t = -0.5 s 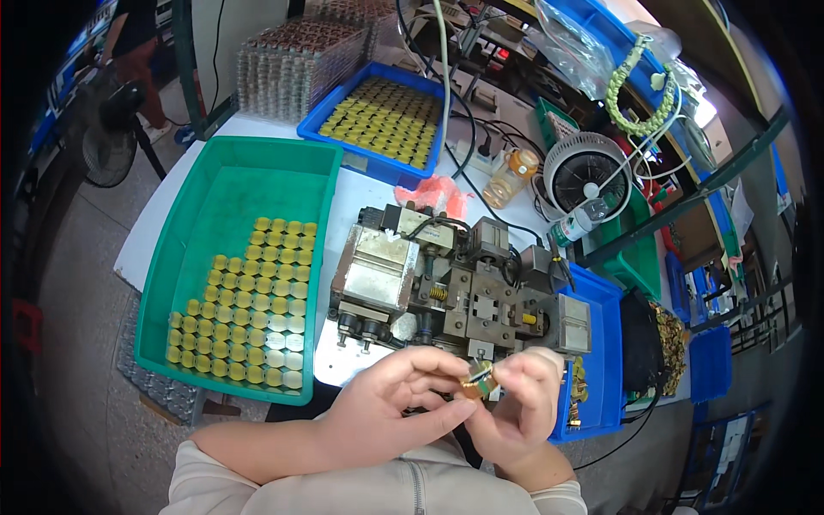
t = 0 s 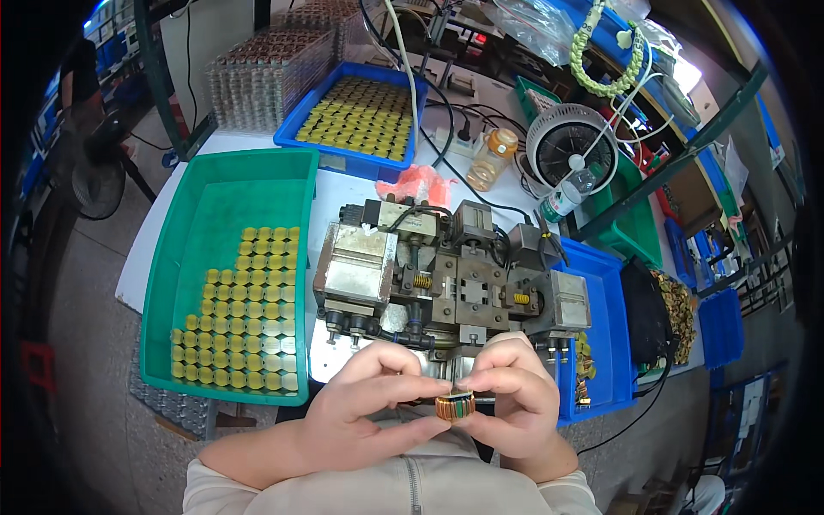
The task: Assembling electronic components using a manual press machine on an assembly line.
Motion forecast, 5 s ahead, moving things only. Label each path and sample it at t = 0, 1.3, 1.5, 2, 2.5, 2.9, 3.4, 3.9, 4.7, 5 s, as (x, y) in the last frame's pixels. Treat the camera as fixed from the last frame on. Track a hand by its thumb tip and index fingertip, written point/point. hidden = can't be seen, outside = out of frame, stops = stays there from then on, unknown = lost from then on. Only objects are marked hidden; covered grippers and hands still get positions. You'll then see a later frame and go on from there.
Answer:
copper-wound toroidal inductor with yellow base: (455, 404) (448, 419) (449, 417) (444, 414) (435, 416) (444, 409) (443, 389) (333, 342) (233, 308) (231, 311)
left hand: (432, 418)/(445, 380) (443, 432)/(455, 403) (440, 435)/(451, 405) (441, 430)/(449, 396) (434, 434)/(437, 404) (433, 426)/(442, 389) (428, 422)/(444, 363) (338, 369)/(343, 310) (226, 332)/(226, 306) (235, 328)/(236, 304)
right hand: (448, 414)/(457, 390) (441, 431)/(452, 403) (442, 429)/(452, 401) (441, 423)/(448, 395) (434, 429)/(439, 400) (440, 419)/(446, 390) (439, 403)/(448, 373) (461, 403)/(470, 363) (559, 352)/(554, 342) (560, 357)/(555, 345)

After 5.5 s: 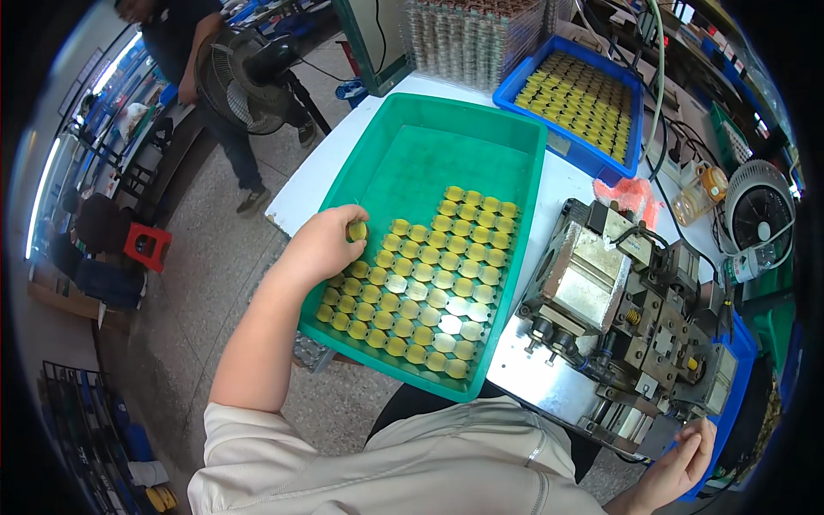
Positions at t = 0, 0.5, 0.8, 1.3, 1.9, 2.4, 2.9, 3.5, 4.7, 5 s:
copper-wound toroidal inductor with yellow base: (357, 232) (368, 234) (367, 236) (369, 251) (364, 253) (364, 253) (364, 253) (364, 253) hidden hidden
copper-wound toroidal inductor with yellow base: hidden hidden hidden hidden hidden hidden hidden hidden (708, 465) (720, 440)
left hand: (362, 244)/(360, 226) (356, 242)/(360, 234) (356, 236)/(366, 229) (357, 249)/(369, 250) (356, 250)/(365, 246) (327, 245)/(332, 230) (329, 256)/(331, 241) (331, 257)/(331, 243) (366, 245)/(365, 225) (374, 260)/(378, 239)

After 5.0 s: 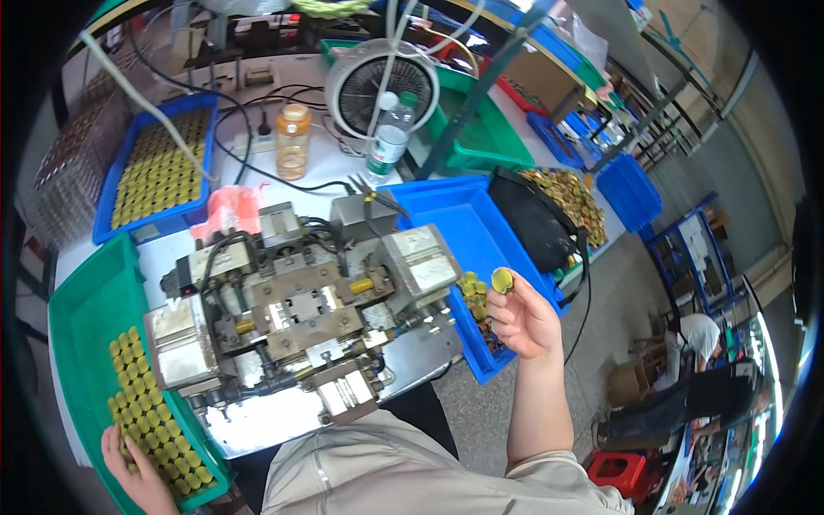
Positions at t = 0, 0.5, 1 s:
copper-wound toroidal inductor with yellow base: (502, 281) (347, 294) (324, 286)
right hand: (514, 280)/(498, 271) (351, 277)/(346, 274) (321, 280)/(331, 278)

